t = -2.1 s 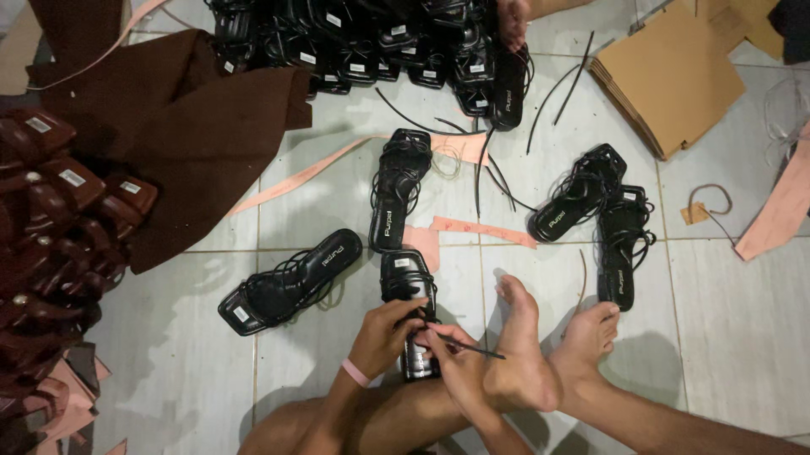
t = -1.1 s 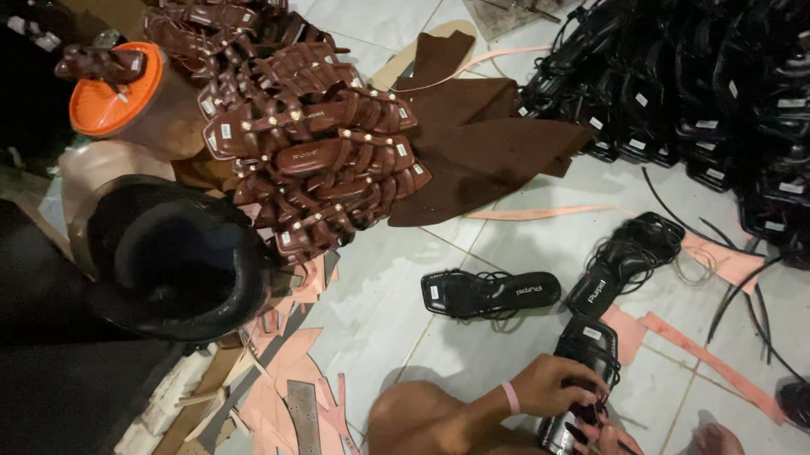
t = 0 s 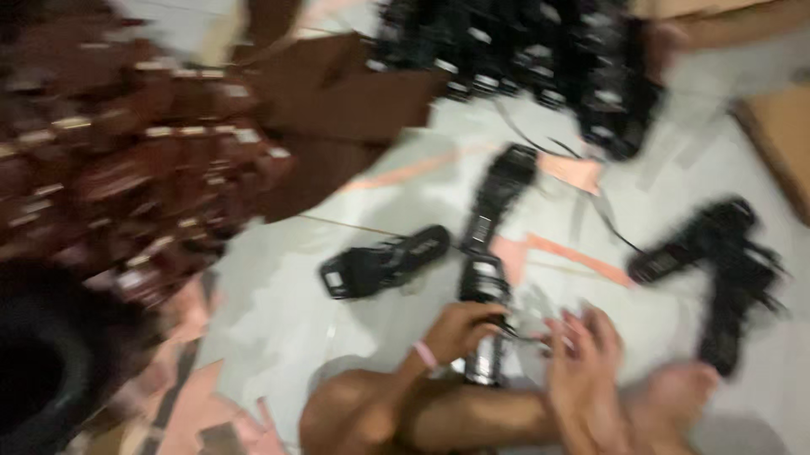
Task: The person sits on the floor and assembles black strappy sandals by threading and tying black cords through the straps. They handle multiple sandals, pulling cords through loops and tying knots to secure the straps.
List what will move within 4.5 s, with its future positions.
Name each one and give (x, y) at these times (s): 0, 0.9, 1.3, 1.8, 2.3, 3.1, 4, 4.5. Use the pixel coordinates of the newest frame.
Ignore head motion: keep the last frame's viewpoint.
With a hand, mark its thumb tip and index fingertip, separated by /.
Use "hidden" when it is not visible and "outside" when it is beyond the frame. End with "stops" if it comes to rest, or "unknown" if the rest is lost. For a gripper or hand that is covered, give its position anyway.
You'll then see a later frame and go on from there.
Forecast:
black strappy sandal: (483, 320) (488, 327) (492, 327) (493, 327) (497, 329) (494, 329) (498, 328) (490, 328)
thin black cord: (519, 334) (502, 333) (505, 329) (501, 322) (501, 328) (501, 331) (500, 338) (491, 335)
left hand: (496, 330)/(503, 312) (491, 336)/(495, 311) (495, 336)/(498, 309) (493, 335)/(497, 313) (490, 328)/(495, 306) (481, 333)/(499, 331) (479, 344)/(486, 340) (479, 334)/(481, 329)
right hand: (555, 337)/(572, 323) (511, 346)/(509, 335) (517, 337)/(516, 328) (507, 329)/(506, 321) (490, 346)/(500, 316) (499, 335)/(499, 316) (497, 350)/(500, 328) (491, 342)/(497, 322)

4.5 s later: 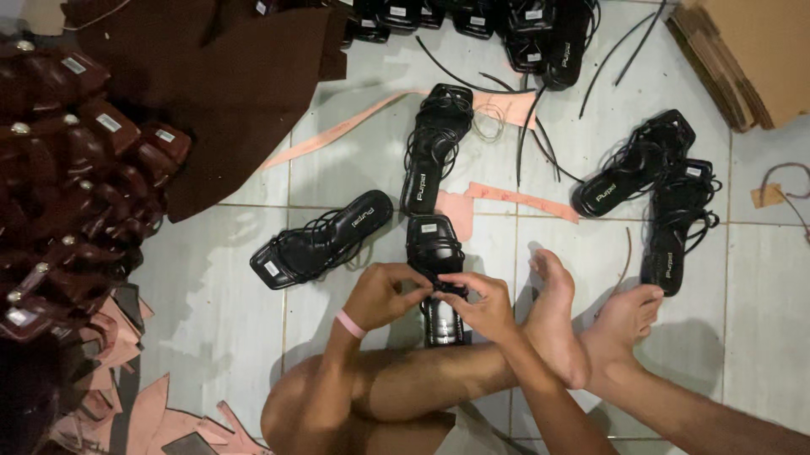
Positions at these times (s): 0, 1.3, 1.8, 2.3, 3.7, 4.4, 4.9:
left hand: (426, 289)/(428, 283) (424, 293)/(431, 288) (425, 294)/(429, 284) (425, 295)/(433, 286) (433, 307)/(432, 290) (425, 288)/(428, 281) (436, 306)/(438, 281)
right hand: (443, 293)/(446, 272) (446, 296)/(445, 273) (459, 304)/(455, 281) (464, 287)/(459, 282) (454, 293)/(448, 286) (450, 284)/(446, 281) (458, 289)/(456, 278)

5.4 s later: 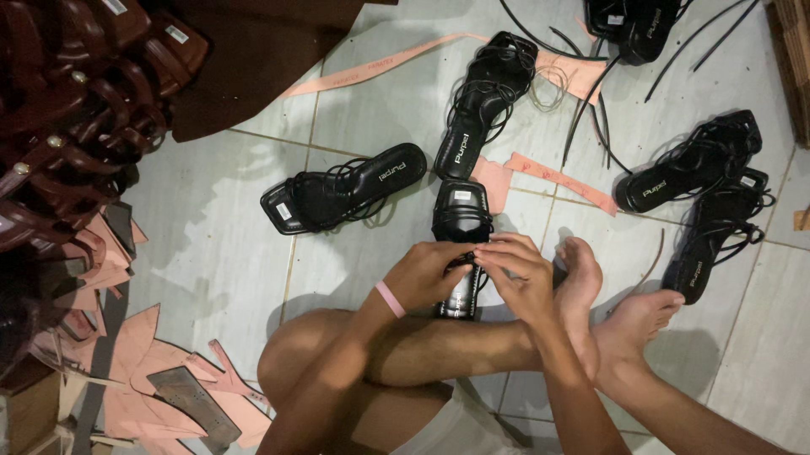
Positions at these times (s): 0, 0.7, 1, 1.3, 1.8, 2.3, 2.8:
left hand: (467, 269)/(474, 247) (465, 278)/(474, 246) (462, 279)/(467, 252) (459, 259)/(460, 253) (460, 257)/(457, 254) (458, 253)/(456, 252) (473, 260)/(474, 240)

